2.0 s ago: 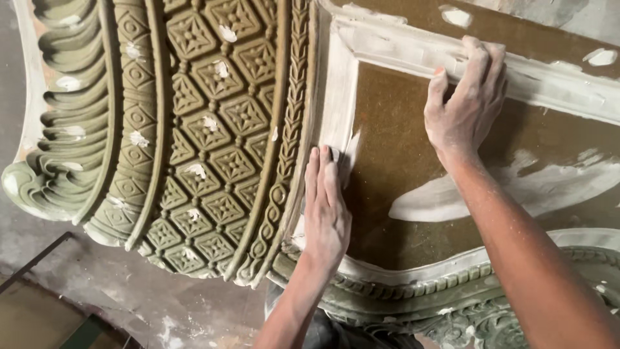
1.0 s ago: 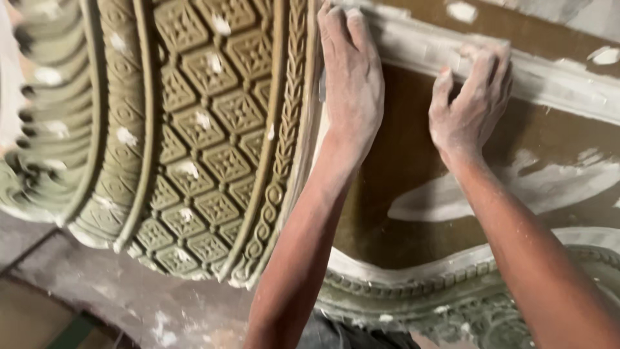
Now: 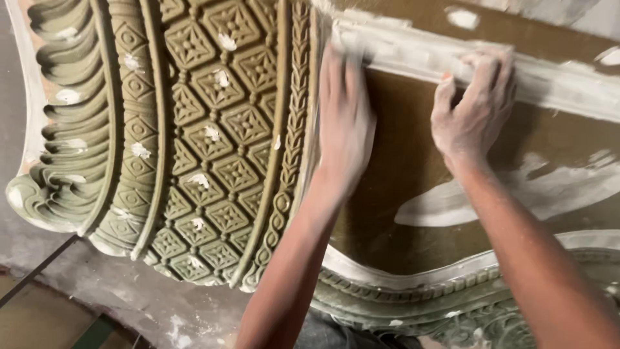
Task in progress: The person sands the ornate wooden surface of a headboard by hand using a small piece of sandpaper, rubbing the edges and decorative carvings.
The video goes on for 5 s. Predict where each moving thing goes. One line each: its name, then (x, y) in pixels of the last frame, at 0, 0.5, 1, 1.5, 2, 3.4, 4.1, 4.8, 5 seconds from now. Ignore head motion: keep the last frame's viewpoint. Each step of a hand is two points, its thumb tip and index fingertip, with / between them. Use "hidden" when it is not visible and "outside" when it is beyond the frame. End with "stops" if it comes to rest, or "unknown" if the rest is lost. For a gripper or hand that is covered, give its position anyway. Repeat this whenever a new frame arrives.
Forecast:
small gray piece of sandpaper: (341, 47) (337, 84) (361, 30) (373, 35) (380, 49) (400, 14) (379, 138) hidden hidden
left hand: (355, 110)/(353, 61) (374, 108)/(368, 55) (412, 99)/(365, 53) (421, 101)/(379, 57) (413, 131)/(377, 85) (436, 80)/(401, 37) (410, 160)/(384, 115) (418, 127)/(389, 81) (411, 128)/(380, 83)
right hand: (452, 85)/(470, 65) (460, 91)/(482, 67) (465, 82)/(487, 56) (479, 87)/(504, 56) (486, 81)/(517, 50) (501, 71)/(537, 35) (502, 57)/(557, 12) (502, 46)/(545, 12) (507, 42)/outside

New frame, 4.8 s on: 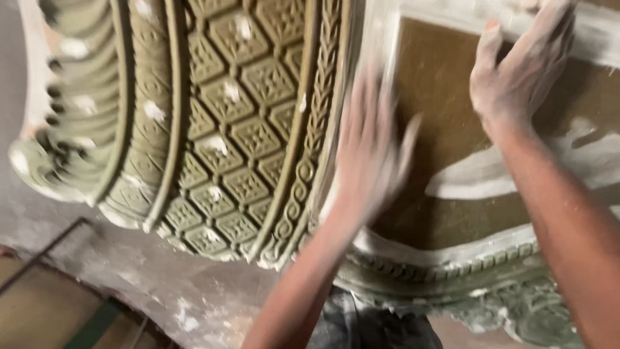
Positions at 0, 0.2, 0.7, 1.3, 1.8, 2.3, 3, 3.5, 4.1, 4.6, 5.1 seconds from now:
small gray piece of sandpaper: hidden hidden hidden hidden (318, 184) (286, 149) (276, 142) (278, 138) (334, 87) (323, 81) (327, 79)
left hand: (410, 134)/(378, 88) (403, 135)/(369, 90) (413, 100)/(380, 58) (403, 78)/(371, 32) (298, 230)/(307, 202) (178, 159)/(155, 140) (174, 158)/(147, 142) (176, 155)/(148, 139) (257, 183)/(268, 170) (257, 173)/(277, 157) (231, 171)/(225, 163)
right hand: (494, 45)/(538, 9) (500, 41)/outside (504, 39)/outside (490, 27)/outside (307, 213)/(302, 204) (281, 171)/(269, 185) (268, 162)/(264, 156) (263, 181)/(261, 176) (318, 118)/(297, 110) (302, 109)/(285, 101) (304, 106)/(290, 99)

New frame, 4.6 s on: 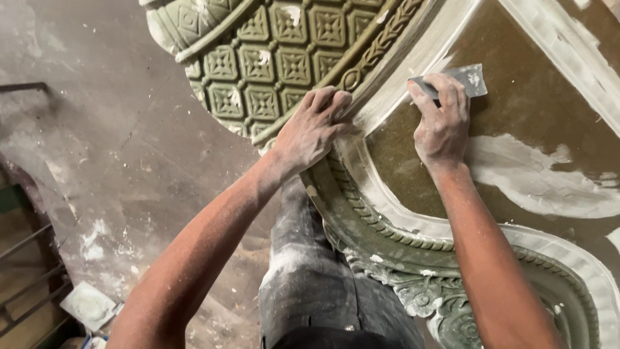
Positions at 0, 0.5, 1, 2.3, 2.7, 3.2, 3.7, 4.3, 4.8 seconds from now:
small gray piece of sandpaper: (457, 83) (460, 84) (404, 108) (391, 108) (406, 93) (392, 113) (402, 121) (393, 118) (401, 109)
left hand: (334, 132)/(360, 127) (317, 117)/(329, 105) (313, 109)/(330, 87) (314, 110)/(324, 88) (316, 110)/(325, 88) (315, 111)/(323, 89) (322, 110)/(330, 87) (319, 108)/(328, 85) (316, 111)/(325, 89)
right hand: (421, 97)/(411, 84) (423, 96)/(414, 85) (365, 132)/(358, 129) (353, 127)/(353, 130) (355, 130)/(360, 129) (352, 139)/(354, 136) (355, 135)/(358, 134) (367, 149)/(355, 144) (359, 136)/(356, 132)

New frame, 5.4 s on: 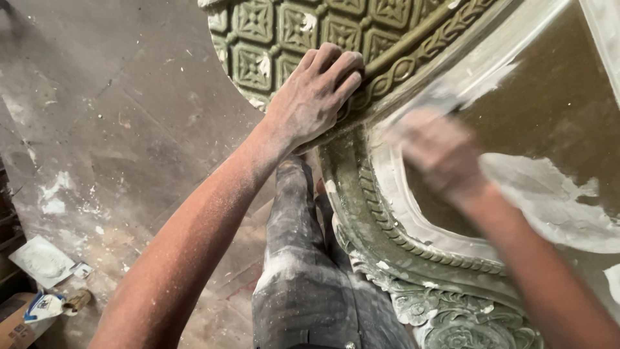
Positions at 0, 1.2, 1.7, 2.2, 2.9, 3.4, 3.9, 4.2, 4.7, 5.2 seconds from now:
small gray piece of sandpaper: (431, 105) (490, 151) (408, 138) (408, 133) (429, 109) (443, 93) (418, 175) (405, 220) (407, 192) (390, 169)
left hand: (333, 93)/(353, 73) (342, 101)/(359, 79) (338, 116)/(372, 91) (339, 111)/(361, 92) (333, 121)/(361, 94) (340, 114)/(362, 91) (319, 114)/(343, 90) (330, 103)/(347, 88) (337, 65)/(340, 38) (335, 62)/(346, 32)
right hand: (411, 129)/(402, 132) (484, 141)/(474, 141) (373, 156)/(399, 121) (370, 149)/(418, 112) (470, 24)/(465, 27) (385, 125)/(434, 86) (390, 234)/(385, 201) (389, 235)/(381, 207) (395, 201)/(379, 166) (387, 188)/(376, 151)

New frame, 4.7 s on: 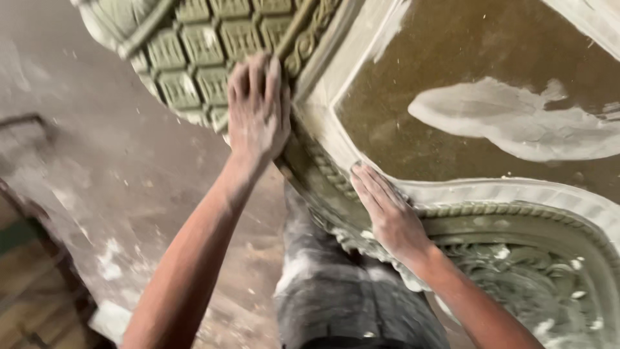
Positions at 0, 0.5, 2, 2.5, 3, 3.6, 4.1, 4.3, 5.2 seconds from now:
small gray piece of sandpaper: (382, 182) (360, 165) (441, 151) (385, 130) hidden hidden hidden hidden hidden
left hand: (280, 87)/(274, 63) (280, 83)/(279, 55) (326, 107)/(319, 73) (335, 120)/(346, 90) (342, 119)/(346, 90) (346, 130)/(351, 98) (343, 117)/(347, 90) (346, 116)/(349, 91) (310, 103)/(309, 75)
right hand: (375, 193)/(347, 165) (364, 182)/(340, 153) (410, 157)/(386, 163) (434, 139)/(408, 143) (582, 177)/(573, 155) (585, 190)/(579, 165) (528, 195)/(523, 158) (540, 195)/(538, 156) (544, 192)/(549, 150)

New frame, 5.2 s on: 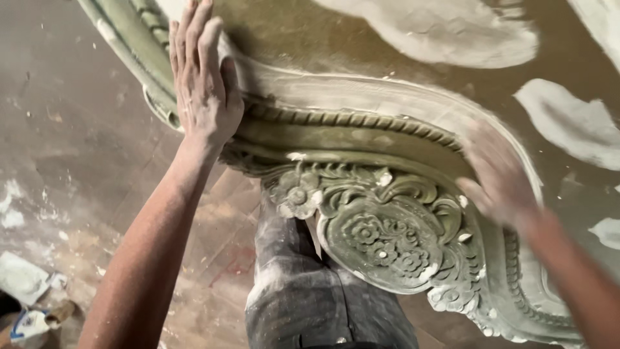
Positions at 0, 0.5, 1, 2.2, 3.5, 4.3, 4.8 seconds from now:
left hand: (219, 56)/(214, 17) (191, 37)/(160, 3) (165, 47)/(139, 21) (187, 37)/(155, 2) (465, 146)/(480, 122) (467, 175)/(485, 147) (469, 180)/(484, 154)
right hand: (452, 183)/(460, 143) (343, 154)/(338, 117) (307, 161)/(308, 104) (354, 146)/(342, 118) (484, 229)/(504, 199) (544, 292)/(550, 260) (550, 288)/(550, 265)

